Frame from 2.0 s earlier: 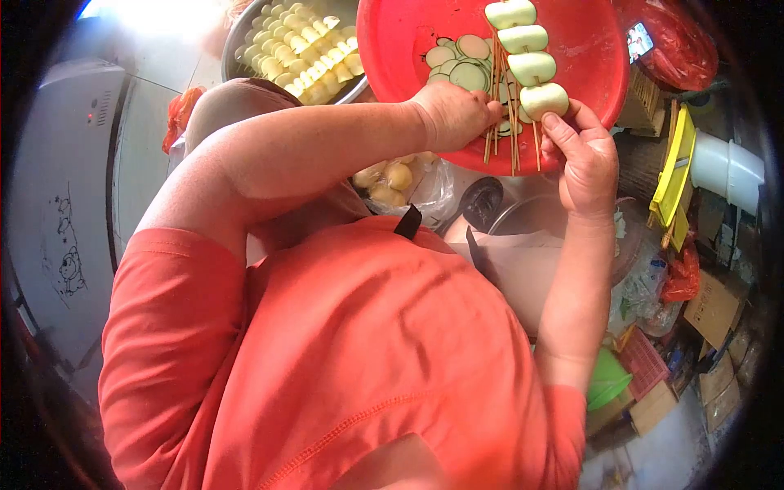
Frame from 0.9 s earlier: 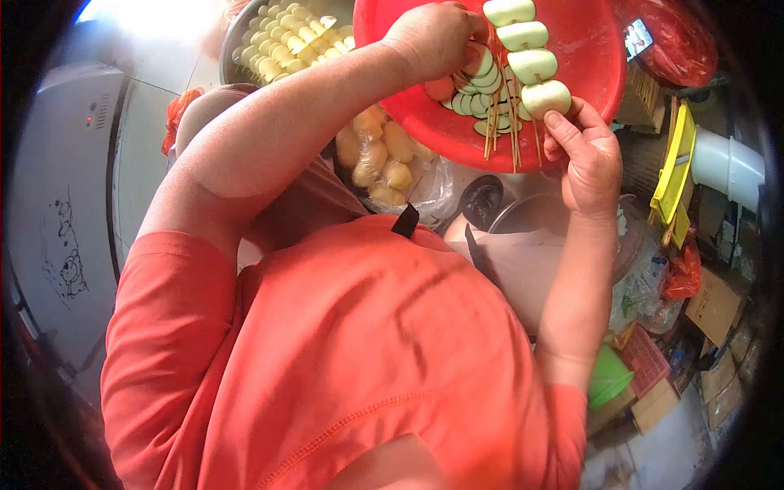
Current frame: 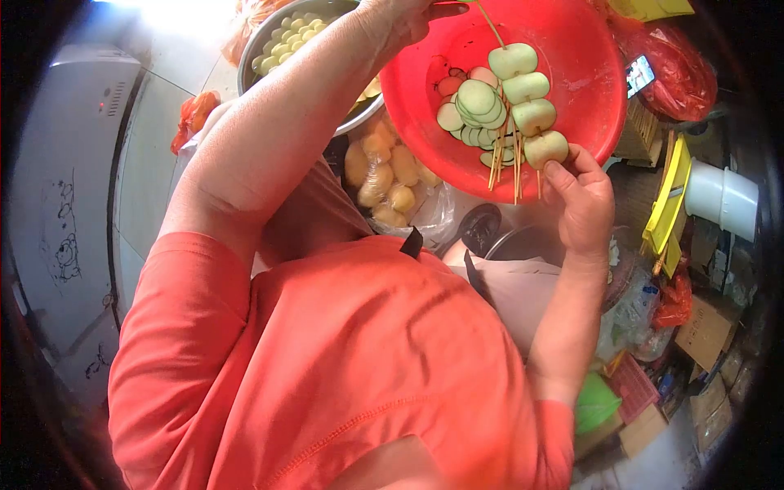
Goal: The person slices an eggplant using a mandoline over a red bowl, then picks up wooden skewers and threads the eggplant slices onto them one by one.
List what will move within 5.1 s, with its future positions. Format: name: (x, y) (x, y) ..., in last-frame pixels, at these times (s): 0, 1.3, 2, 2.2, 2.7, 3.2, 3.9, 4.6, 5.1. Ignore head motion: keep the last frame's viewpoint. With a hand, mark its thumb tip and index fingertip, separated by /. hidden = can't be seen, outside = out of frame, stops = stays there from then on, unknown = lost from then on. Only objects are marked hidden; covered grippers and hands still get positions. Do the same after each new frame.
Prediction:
wooden skewer with eggplant slices: (524, 88) (535, 87) (537, 98) (533, 96) (533, 98) (549, 94) (524, 89) (527, 92) (540, 81)
round eggplant slice: (464, 2) (520, 25) (513, 27) (506, 27) (522, 46) (538, 49) (509, 55) (515, 58) (530, 53)
round eggplant slice: hidden hidden hidden hidden (478, 100) (483, 99) (487, 62) (489, 11) (520, 27)
left hand: outside (537, 56)/(537, 56) (541, 71)/(534, 69) (520, 17)/(522, 27) (531, 43)/(525, 46) (480, 94)/(474, 76) outside outside (492, 23)/(489, 22)
right hand: (549, 162)/(546, 149) (545, 140)/(544, 125) (541, 144)/(541, 127) (540, 147)/(541, 129) (540, 148)/(540, 131) (555, 150)/(555, 133) (540, 157)/(539, 143) (536, 160)/(537, 145) (550, 153)/(552, 136)

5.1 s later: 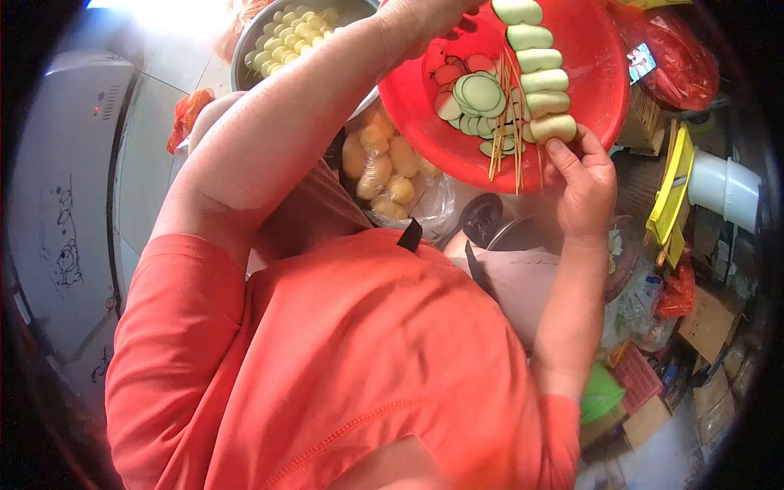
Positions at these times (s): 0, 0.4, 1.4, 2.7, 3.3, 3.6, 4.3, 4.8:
wooden skewer with eggplant slices: (540, 67) (543, 70) (524, 70) (525, 72) (530, 74) (541, 71) (554, 73) (525, 69)
round eggplant slice: (529, 38) (533, 42) (510, 42) (514, 46) (522, 49) (533, 45) (545, 45) (504, 29)
round eggplant slice: (517, 11) (523, 17) (490, 15) (502, 22) (514, 29) (523, 26) (541, 29) (488, 7)
round eggplant slice: (479, 92) (487, 95) hidden (494, 3) (509, 15) hidden hidden hidden
round eggplant slice: hidden hidden hidden (475, 91) (475, 91) (475, 91) (491, 24) hidden
left hand: (488, 8)/(485, 8) (483, 88)/(480, 74) outside outside (521, 10)/(511, 14) outside (462, 19)/(462, 19) outside
right hand: (552, 142)/(553, 124) (555, 143)/(556, 127) (545, 150)/(544, 132) (535, 145)/(535, 129) (540, 146)/(540, 130) (553, 142)/(552, 128) (563, 149)/(561, 132) (545, 153)/(544, 136)

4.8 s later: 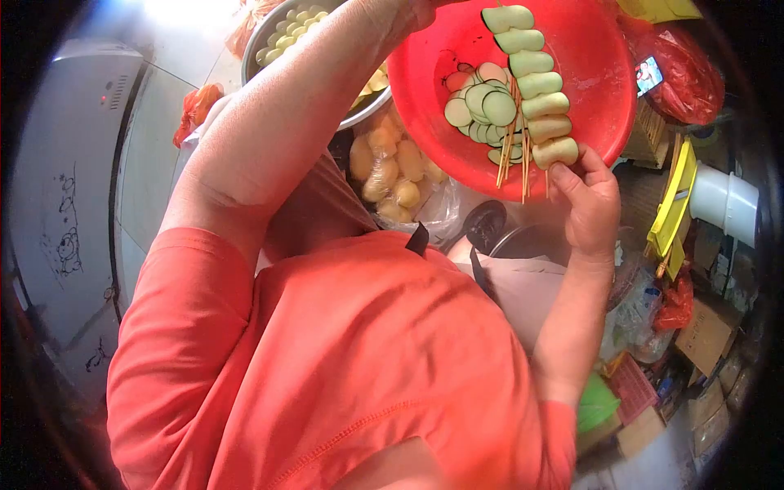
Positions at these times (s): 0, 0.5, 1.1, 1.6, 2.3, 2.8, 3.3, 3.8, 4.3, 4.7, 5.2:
wooden skewer with eggplant slices: (538, 81) (537, 85) (535, 82) (542, 77) (552, 85) (598, 117) (575, 126) (611, 291) hidden hidden hidden
round eggplant slice: (519, 40) (520, 43) (519, 38) (531, 42) (538, 37) (584, 64) (570, 76) hidden hidden hidden hidden
round eggplant slice: (507, 18) (509, 21) (509, 18) (523, 20) (530, 17) (578, 40) (567, 51) hidden hidden hidden hidden
round eggplant slice: hidden hidden hidden (522, 0) (542, 9) (557, 17) (561, 25) hidden hidden hidden hidden
left hand: outside outside outside outside outside (608, 134)/(606, 116) (597, 134)/(593, 121) (496, 75)/(499, 51) (498, 62)/(502, 36) (492, 86)/(491, 63) (498, 107)/(512, 87)
right hand: (554, 163)/(553, 147) (550, 164)/(550, 150) (546, 158)/(548, 140) (550, 163)/(552, 147) (557, 170)/(560, 150) (594, 213)/(596, 196) (560, 221)/(566, 201) (579, 320)/(581, 312) (501, 300)/(503, 297) (602, 288)/(601, 282) (552, 167)/(558, 167)

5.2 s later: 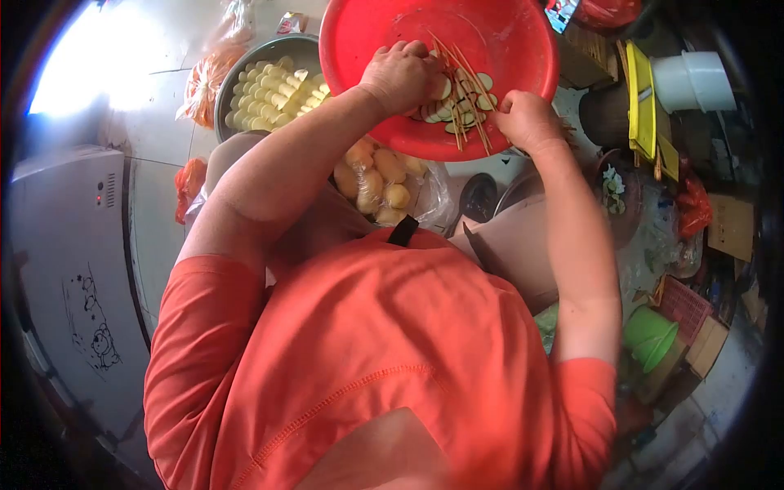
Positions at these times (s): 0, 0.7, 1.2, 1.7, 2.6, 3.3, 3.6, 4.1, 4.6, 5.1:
wooden skewer: hidden (473, 91) (476, 56) (448, 65) (455, 68) (453, 64) (449, 57) (460, 63) (441, 59) (445, 57)
round eggplant slice: (437, 86) (436, 84) (431, 32) outside (400, 3) (428, 30) (460, 72) (471, 79) (473, 97) (478, 95)
round eggplant slice: hidden hidden hidden hidden hidden (413, 83) (416, 83) (421, 83) (373, 12) (378, 7)
left hand: (430, 84)/(435, 63) (430, 83)/(441, 58) (418, 32)/(418, 31) outside outside (417, 15)/(424, 20) (452, 54)/(450, 59) (419, 80)/(415, 68) outside outside
right hand: (497, 114)/(505, 112) (487, 113)/(497, 113) (494, 98)/(501, 103) (479, 107)/(481, 109) (481, 103)/(483, 104) (468, 92)/(470, 93) (467, 88)/(466, 84) (476, 89)/(472, 82) (480, 106)/(472, 92) (484, 105)/(478, 94)

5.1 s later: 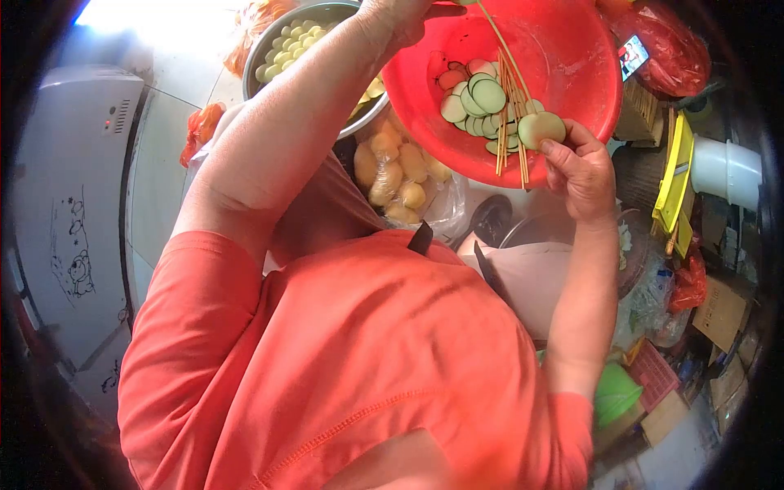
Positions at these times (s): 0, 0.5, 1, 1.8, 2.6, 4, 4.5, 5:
wooden skewer: (521, 80) (523, 79) (538, 71) (529, 82) (521, 77) (531, 68) stops
round eggplant slice: (541, 131) (538, 123) (549, 114) (546, 131) (542, 128) (548, 125) stops
round eggplant slice: (467, 2) (500, 23) (541, 84) (534, 100) (529, 97) (540, 95) stops
round eggplant slice: (489, 96) (489, 96) (489, 96) (483, 15) (471, 0) (531, 69) stops
round eggplant slice: hidden hidden hidden (484, 91) (484, 91) (495, 61) (495, 78) (496, 68)
left hand: outside (492, 4)/(496, 11) (505, 53)/(503, 51) outside outside (489, 55)/(486, 52) (493, 74)/(491, 64) (493, 62)/(491, 56)
right hand: (545, 143)/(541, 129) (541, 134)/(538, 121) (552, 126)/(547, 114) (551, 142)/(547, 131) (544, 140)/(542, 125) (551, 137)/(548, 125) stops

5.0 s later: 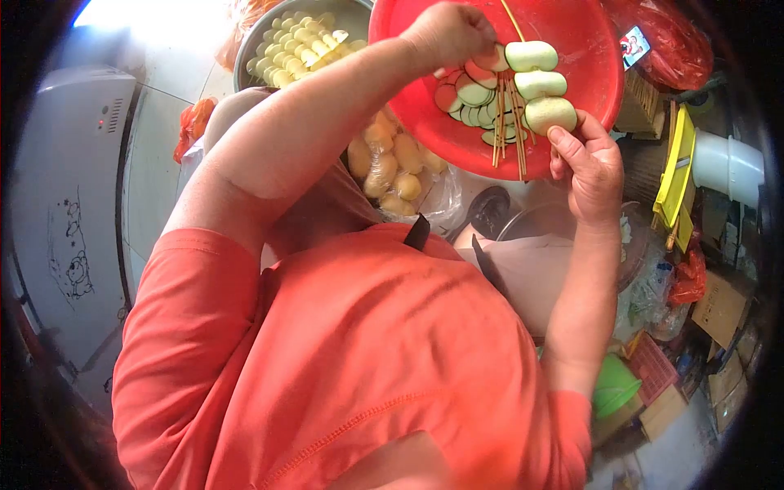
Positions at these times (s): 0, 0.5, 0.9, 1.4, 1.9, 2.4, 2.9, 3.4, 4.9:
round eggplant slice: (492, 56) outside outside outside (517, 32) (522, 27) (526, 31) (507, 36) (521, 35)
round eggplant slice: hidden hidden hidden (474, 58) (481, 59) (485, 59) (483, 59) outside (511, 13)
left hand: (489, 50)/(487, 44) outside outside outside (498, 7)/(501, 15) (477, 57)/(465, 59) (488, 51)/(476, 49) outside outside/(504, 0)

